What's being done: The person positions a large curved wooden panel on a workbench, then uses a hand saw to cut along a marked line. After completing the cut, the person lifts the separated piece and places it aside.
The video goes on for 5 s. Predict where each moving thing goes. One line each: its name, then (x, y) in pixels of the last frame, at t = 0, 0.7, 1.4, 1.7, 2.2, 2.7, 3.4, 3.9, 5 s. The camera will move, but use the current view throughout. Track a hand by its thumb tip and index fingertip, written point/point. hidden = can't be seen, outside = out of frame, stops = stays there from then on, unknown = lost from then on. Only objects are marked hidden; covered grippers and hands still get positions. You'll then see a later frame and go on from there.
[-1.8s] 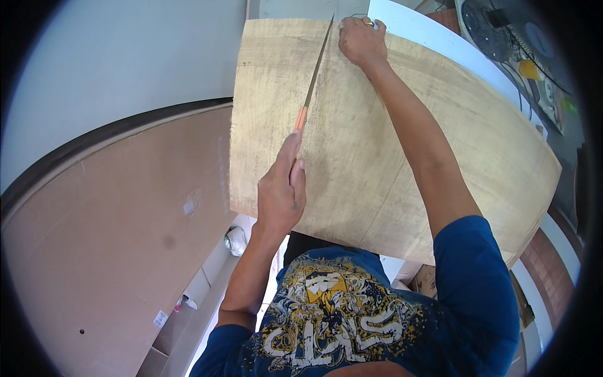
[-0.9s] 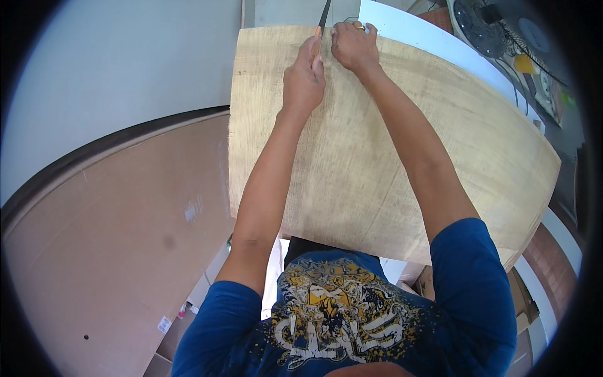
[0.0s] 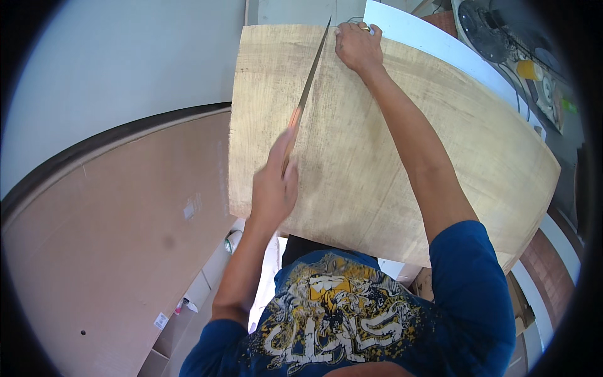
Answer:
hand saw with orange handle: (301, 104) (296, 111) (302, 109) (319, 25) (317, 17) (310, 71) (314, 37) (307, 99) (303, 113)
left hand: (292, 160)/(287, 127) (288, 159)/(284, 125) (291, 168)/(286, 134) (315, 68)/(310, 39) (315, 43)/(311, 28) (301, 114)/(293, 90) (307, 74)/(300, 49) (296, 156)/(295, 121) (293, 170)/(287, 141)

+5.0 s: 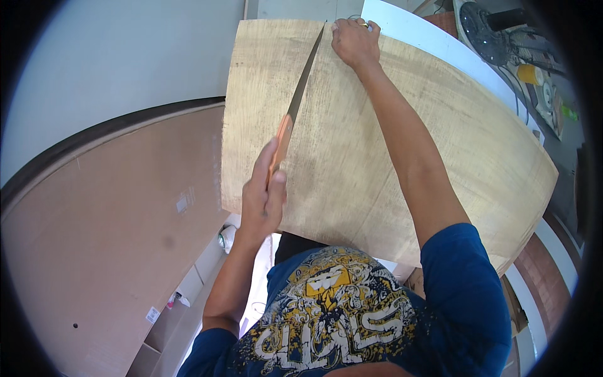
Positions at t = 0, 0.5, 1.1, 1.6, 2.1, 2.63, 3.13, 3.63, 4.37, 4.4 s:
hand saw with orange handle: (293, 110) (309, 47) (311, 56) (313, 26) (315, 23) (300, 84) (283, 116) (304, 73) (286, 138) (285, 139)
left hand: (281, 167)/(276, 137) (302, 84)/(297, 61) (304, 98)/(299, 72) (313, 59)/(304, 42) (318, 36)/(312, 28) (285, 129)/(279, 102) (273, 171)/(267, 134) (294, 121)/(292, 86) (277, 187)/(273, 152) (273, 194)/(270, 159)

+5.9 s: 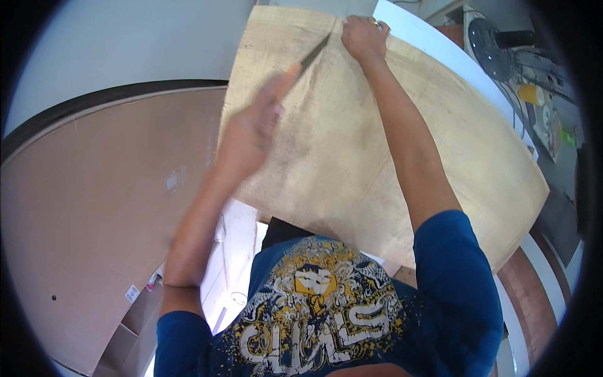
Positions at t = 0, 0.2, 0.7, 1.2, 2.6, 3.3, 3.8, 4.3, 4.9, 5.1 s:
hand saw with orange handle: (302, 66) (309, 68) (291, 99) (317, 62) (290, 119) (296, 105) (286, 129) (324, 46) (310, 70) (317, 50)
left hand: (278, 106)/(279, 76) (288, 113)/(289, 86) (266, 158)/(268, 127) (297, 108)/(301, 78) (270, 177)/(274, 138) (271, 164)/(277, 128) (266, 185)/(269, 148) (317, 70)/(319, 47) (289, 115)/(292, 86) (307, 92)/(305, 65)
right hand: (348, 25)/(351, 24) (351, 26)/(354, 25) (351, 23)/(354, 23) (357, 14)/(361, 13) (353, 25)/(357, 24) (355, 25)/(359, 26) (355, 22)/(359, 22) (347, 24)/(350, 24) (344, 28)/(347, 26) (343, 30)/(346, 29)

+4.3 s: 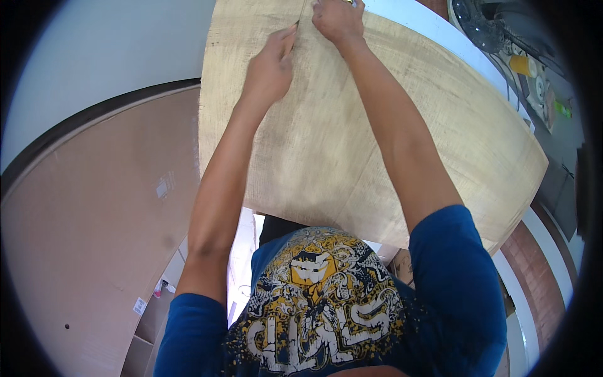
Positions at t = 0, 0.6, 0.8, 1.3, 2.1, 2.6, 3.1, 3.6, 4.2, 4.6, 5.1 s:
hand saw with orange handle: (293, 30) (281, 58) (287, 35) (281, 43) (287, 47) (287, 38) (283, 53) (260, 127) (249, 149) (278, 70) (284, 52)
left hand: (287, 57)/(288, 31) (264, 109)/(263, 78) (280, 82)/(276, 53) (275, 91)/(269, 65) (278, 93)/(278, 57) (282, 85)/(281, 54) (273, 101)/(271, 68) (242, 190)/(242, 153) (233, 219)/(231, 178) (267, 121)/(269, 83) (278, 93)/(279, 59)

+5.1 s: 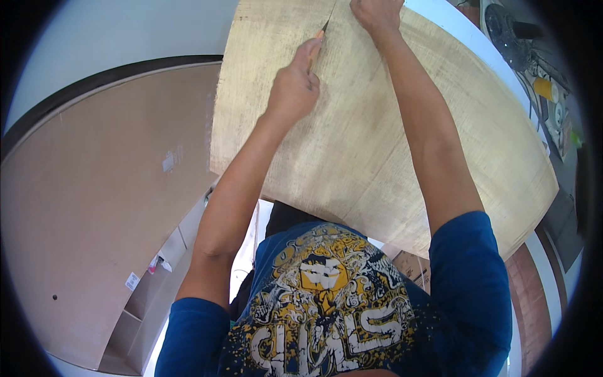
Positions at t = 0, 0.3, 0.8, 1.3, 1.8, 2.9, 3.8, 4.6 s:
hand saw with orange handle: (321, 33) (273, 128) (301, 81) (314, 41) (318, 38) (279, 131) (317, 50) (315, 75)
left hand: (310, 74)/(315, 40) (249, 189)/(254, 147) (278, 139)/(282, 99) (299, 81)/(307, 47) (302, 90)/(309, 52) (253, 201)/(256, 158) (309, 88)/(313, 50) (295, 126)/(304, 86)

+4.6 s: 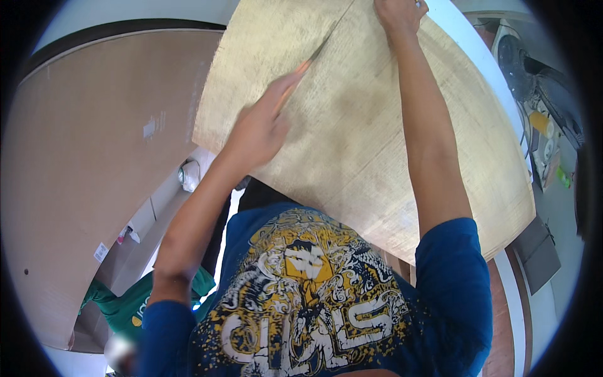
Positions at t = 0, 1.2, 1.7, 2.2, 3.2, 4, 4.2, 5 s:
hand saw with orange handle: (310, 61) (305, 64) (314, 50) (294, 81) (264, 124) (251, 143) (301, 55) (279, 105)
left hand: (281, 111)/(296, 71) (278, 115)/(288, 77) (297, 89)/(310, 53) (266, 135)/(276, 96) (237, 189)/(243, 149) (223, 206)/(230, 164) (289, 85)/(298, 48) (252, 163)/(260, 125)

